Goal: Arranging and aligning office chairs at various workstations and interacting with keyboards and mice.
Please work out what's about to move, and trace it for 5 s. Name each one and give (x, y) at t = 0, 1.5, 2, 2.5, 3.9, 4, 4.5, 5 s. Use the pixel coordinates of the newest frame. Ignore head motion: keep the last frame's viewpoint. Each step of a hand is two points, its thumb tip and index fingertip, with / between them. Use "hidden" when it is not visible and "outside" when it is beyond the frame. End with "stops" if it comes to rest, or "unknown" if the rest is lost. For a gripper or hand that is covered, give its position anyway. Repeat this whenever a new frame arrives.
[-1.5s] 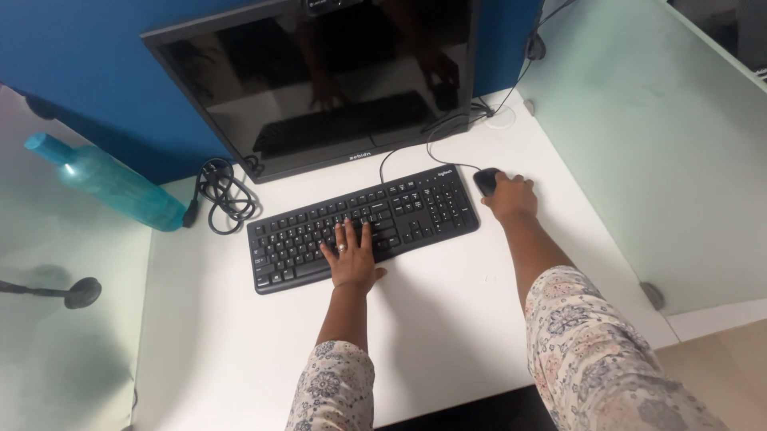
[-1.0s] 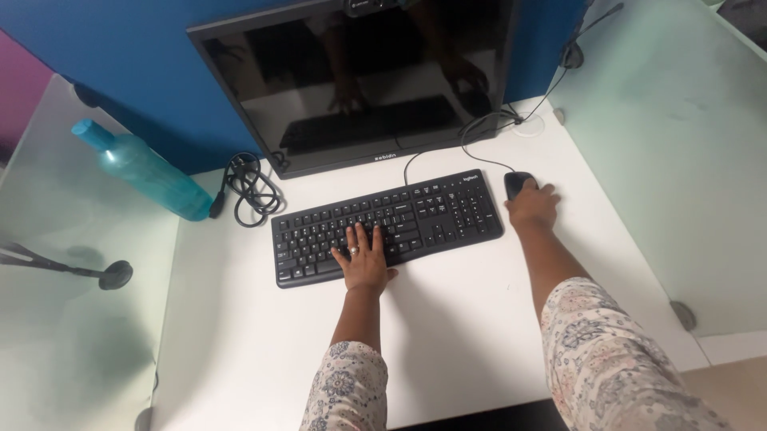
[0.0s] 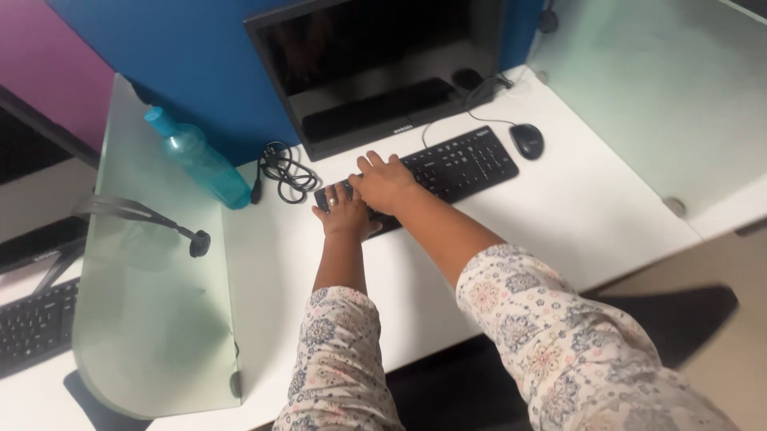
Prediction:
left hand: (380, 229)/(356, 179) (726, 341)/(702, 295) outside outside outside outside outside outside
right hand: (367, 199)/(358, 180) (764, 411)/(752, 349) outside outside outside outside outside outside

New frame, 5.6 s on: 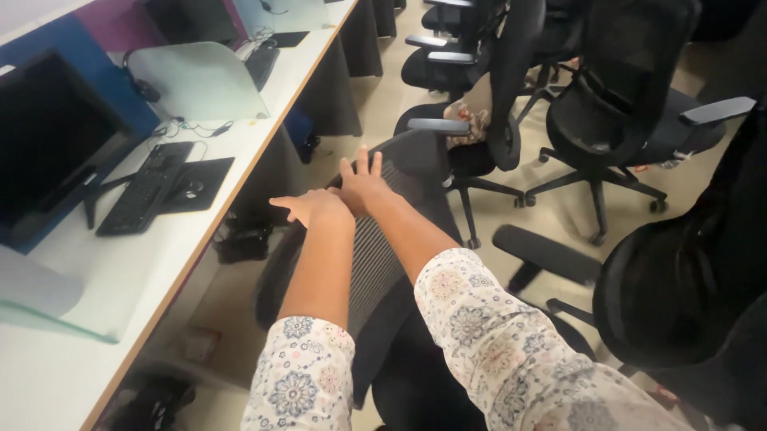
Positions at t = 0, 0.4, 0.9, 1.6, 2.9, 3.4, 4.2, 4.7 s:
black mesh-back office chair: (389, 299) (394, 320) (436, 344) (450, 421) outside outside outside outside
left hand: (341, 223)/(325, 198) (302, 251)/(282, 254) (344, 329)/(355, 257) outside unknown
right hand: (332, 197)/(331, 188) (303, 238)/(304, 189) (353, 311)/(356, 289) outside unknown

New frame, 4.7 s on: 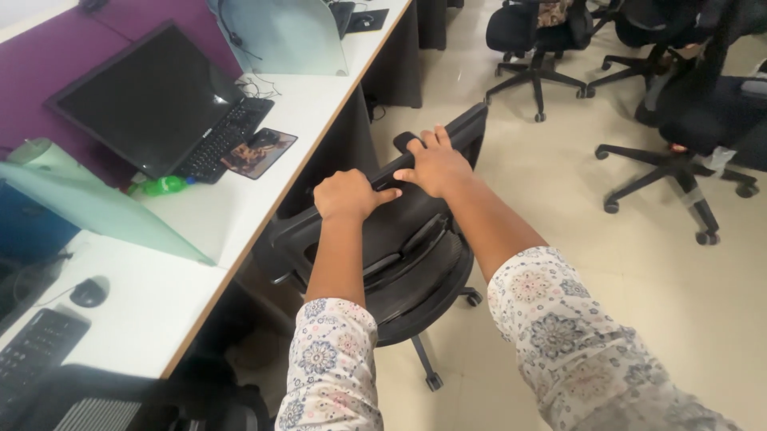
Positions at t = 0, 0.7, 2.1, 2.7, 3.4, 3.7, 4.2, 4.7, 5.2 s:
black mesh-back office chair: (389, 245) (364, 210) (344, 167) (331, 163) (333, 120) stops
black keyboard: (225, 140) (225, 140) (225, 140) (225, 140) (225, 140) (225, 140) (221, 146) (232, 161) (238, 158)
small green soda bottle: (165, 186) (165, 186) (165, 186) (165, 186) (165, 186) (165, 186) (165, 186) (142, 226) (146, 257)
left hand: (401, 199)/(360, 199) (363, 144)/(330, 152) (340, 98)/(316, 103) (324, 91)/(308, 109) (239, 110)/(224, 126) (207, 119)/(174, 122) (204, 162)/(170, 175) (194, 179)/(173, 208) (188, 183)/(168, 208)
right hand: (397, 176)/(412, 143) (360, 134)/(355, 106) (343, 81)/(324, 66) (321, 59)/(321, 58) (255, 76)/(247, 72) (220, 90)/(213, 87) (223, 114)/(225, 107) (244, 131)/(258, 128) (246, 129)/(261, 131)

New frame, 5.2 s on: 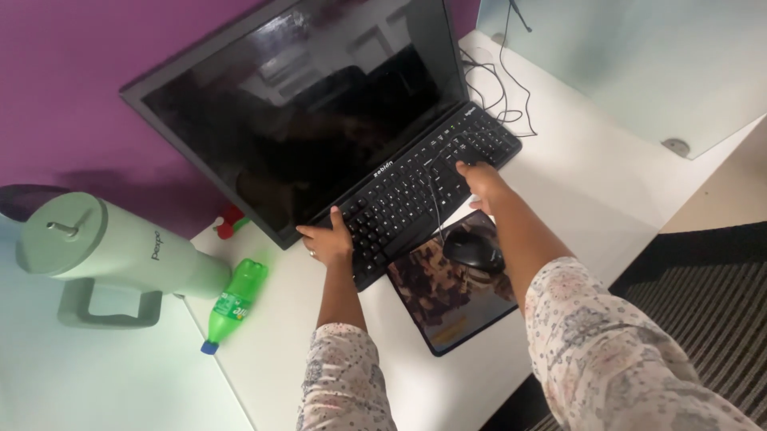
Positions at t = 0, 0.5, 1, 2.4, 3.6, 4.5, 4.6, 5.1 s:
picture-printed mouse pad: (455, 283) (455, 283) (462, 275) (472, 270) (545, 195) (591, 161) (594, 158) (600, 141)
glossy black wired mouse: (472, 249) (475, 253) (468, 254) (485, 256) (539, 177) (581, 147) (584, 143) (592, 134)
left hand: (336, 208)/(295, 229) (429, 262)/(392, 224) (452, 274)/(418, 264) (476, 269)/(434, 270) (545, 239)/(537, 211) (582, 221)/(575, 179) (585, 221)/(577, 174) (576, 218)/(568, 178)
right hand: (459, 161)/(476, 162) (467, 277)/(470, 236) (476, 235)/(485, 244) (512, 233)/(513, 232) (559, 169)/(578, 150) (584, 138)/(629, 123) (590, 138)/(631, 126) (588, 134)/(641, 139)

